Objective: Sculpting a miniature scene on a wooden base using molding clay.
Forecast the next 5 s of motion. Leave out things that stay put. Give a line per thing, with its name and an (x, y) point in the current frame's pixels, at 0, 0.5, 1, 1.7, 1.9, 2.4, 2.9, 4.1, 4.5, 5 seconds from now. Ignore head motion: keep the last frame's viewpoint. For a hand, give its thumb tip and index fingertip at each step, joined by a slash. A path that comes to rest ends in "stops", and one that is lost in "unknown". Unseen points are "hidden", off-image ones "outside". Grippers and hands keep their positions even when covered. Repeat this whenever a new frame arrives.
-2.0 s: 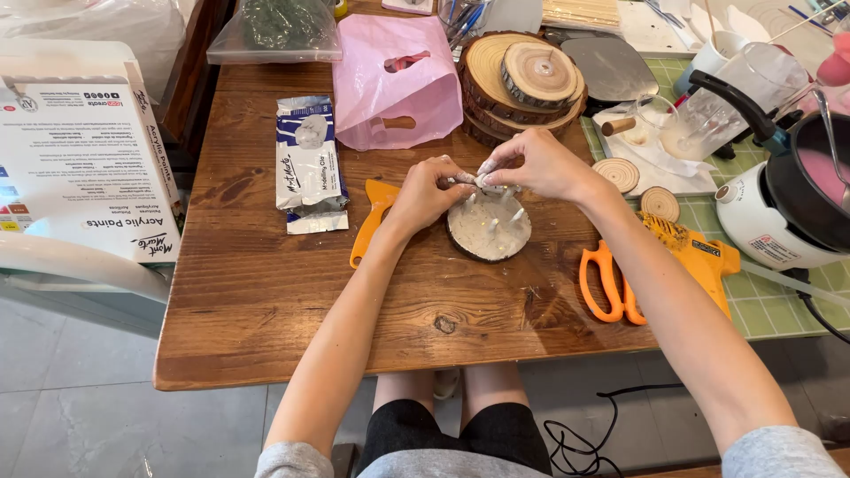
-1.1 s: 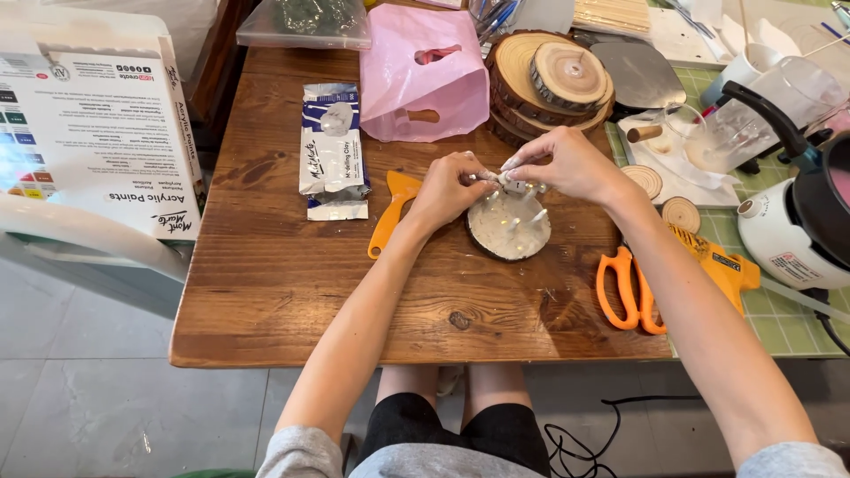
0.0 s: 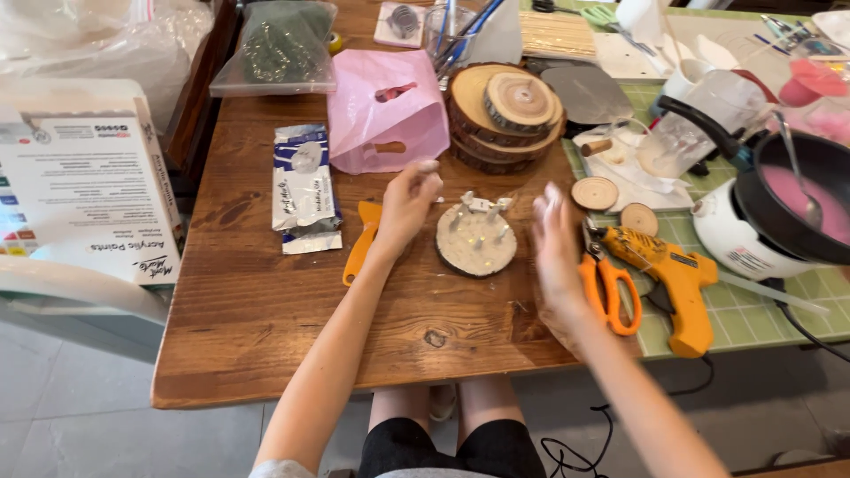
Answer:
blue and white modeling clay packet: (304, 186) (304, 186) (304, 186) (304, 186) (304, 186) (304, 186) (304, 186) (262, 186) (266, 186) (271, 185)
left hand: (438, 179)/(439, 165) (457, 172)/(469, 166) (470, 165)/(481, 152) (476, 171)/(485, 157) (479, 172)/(485, 158) (325, 208)/(315, 210) (293, 238)/(286, 229) (239, 232)/(218, 213) (235, 221)/(230, 217) (238, 225)/(235, 218)
right hand: (560, 203)/(553, 182) (520, 184)/(500, 167) (502, 185)/(476, 177) (509, 183)/(482, 179) (511, 183)/(483, 176) (526, 201)/(492, 186) (392, 279)/(373, 271) (367, 270)/(345, 276) stops

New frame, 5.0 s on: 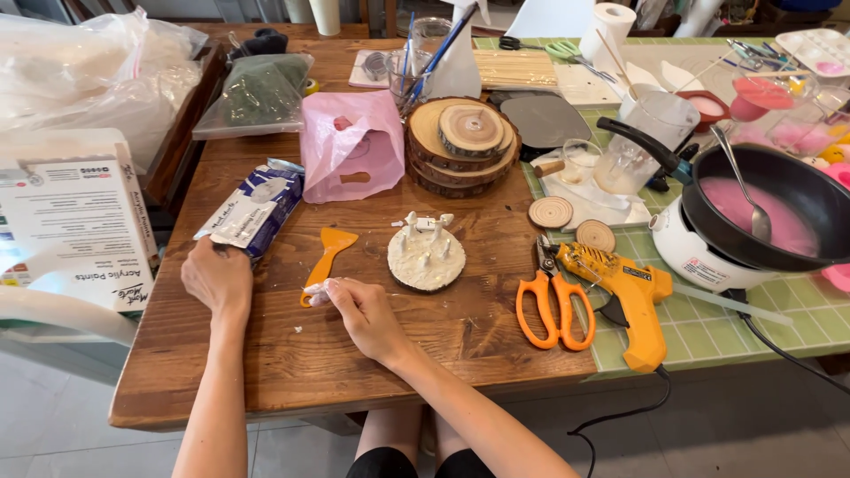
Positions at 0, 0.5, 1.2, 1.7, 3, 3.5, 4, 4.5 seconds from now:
blue and white modeling clay packet: (254, 210) (265, 216) (276, 201) stops
small lump of white clay: hidden hidden (356, 187) (434, 156) (439, 184) (428, 185) stops
left hand: (222, 248)/(221, 241) (237, 244)/(230, 245) (359, 189)/(368, 187) (432, 156)/(430, 124) (425, 201)/(431, 183) (409, 191)/(417, 179) (417, 196)/(419, 186) (418, 194)/(424, 185)
right hand: (330, 284)/(312, 290) (329, 288)/(314, 295) (368, 219)/(363, 187) (441, 156)/(432, 155) (449, 193)/(440, 189) (457, 180)/(430, 190) (446, 196)/(428, 198) (451, 194)/(431, 195)

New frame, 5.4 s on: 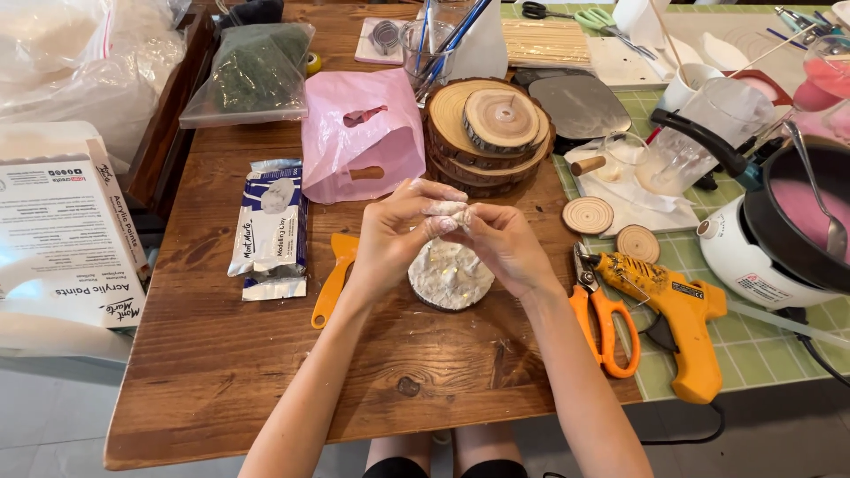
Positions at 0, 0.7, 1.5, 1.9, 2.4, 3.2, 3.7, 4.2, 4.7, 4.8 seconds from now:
small lump of white clay: (449, 214) (450, 211) (455, 219) (457, 221) (447, 217) (445, 200) (441, 200) (438, 204) (467, 200) (464, 204)
left hand: (450, 224)/(461, 207) (447, 226)/(455, 207) (439, 223)/(448, 213) (451, 229)/(443, 208) (427, 216)/(433, 214) (442, 216)/(444, 199) (435, 207)/(434, 193) (441, 216)/(430, 212) (441, 207)/(443, 181) (447, 211)/(454, 186)
right hand: (472, 219)/(453, 218) (488, 220)/(458, 223) (470, 226)/(452, 228) (475, 224)/(458, 231) (469, 221)/(448, 221) (461, 210)/(457, 192) (454, 217)/(449, 199) (453, 222)/(451, 198) (478, 210)/(475, 193) (474, 212)/(476, 189)

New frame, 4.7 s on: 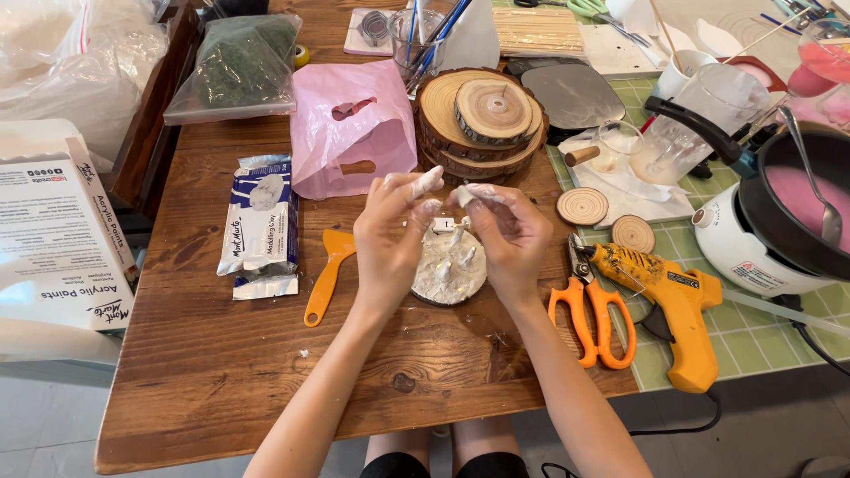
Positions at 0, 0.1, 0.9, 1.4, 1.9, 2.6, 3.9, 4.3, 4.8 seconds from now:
small lump of white clay: (461, 195) (458, 200) (448, 207) (443, 210) (441, 209) (486, 184) (451, 215) stops
left hand: (433, 203)/(435, 177) (440, 207)/(447, 182) (439, 207)/(443, 201) (435, 209)/(442, 207) (429, 208)/(438, 211) (411, 207)/(418, 198) (444, 218)/(433, 205) (445, 214)/(439, 203) (447, 212)/(443, 206)
right hand: (472, 205)/(469, 188) (469, 208)/(470, 184) (460, 209)/(452, 192) (463, 206)/(446, 196) (450, 216)/(441, 209) (500, 178)/(483, 171) (459, 230)/(455, 207) (457, 226)/(457, 217) (456, 225)/(458, 218)

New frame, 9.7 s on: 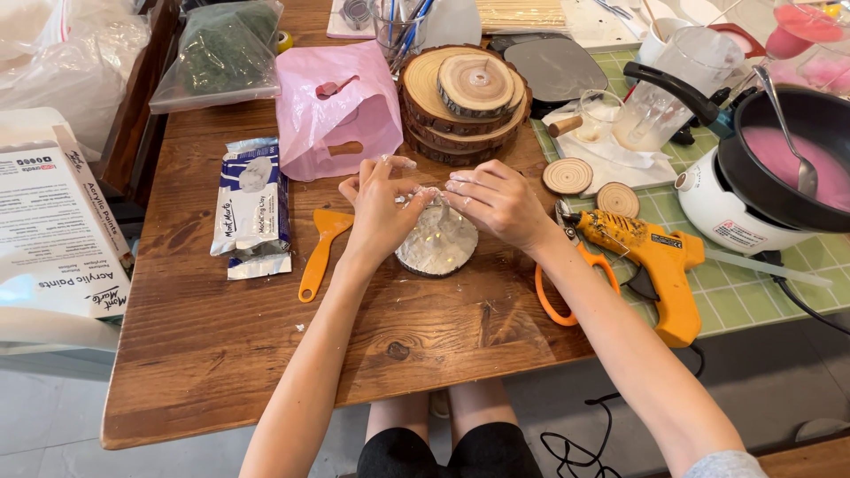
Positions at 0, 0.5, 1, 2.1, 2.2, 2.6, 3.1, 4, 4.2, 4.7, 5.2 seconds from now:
small lump of white clay: (436, 193) (437, 193) (437, 194) (437, 194) (436, 194) (437, 193) (450, 191) (453, 193) (452, 194) hidden hidden
left hand: (432, 196)/(418, 196) (433, 198)/(421, 197) (432, 198)/(423, 194) (423, 203)/(430, 190) (419, 204)/(428, 191) (425, 202)/(430, 183) (436, 197)/(436, 187) (447, 202)/(437, 184) (431, 203)/(439, 185) (442, 210)/(438, 207) (453, 218)/(453, 202)

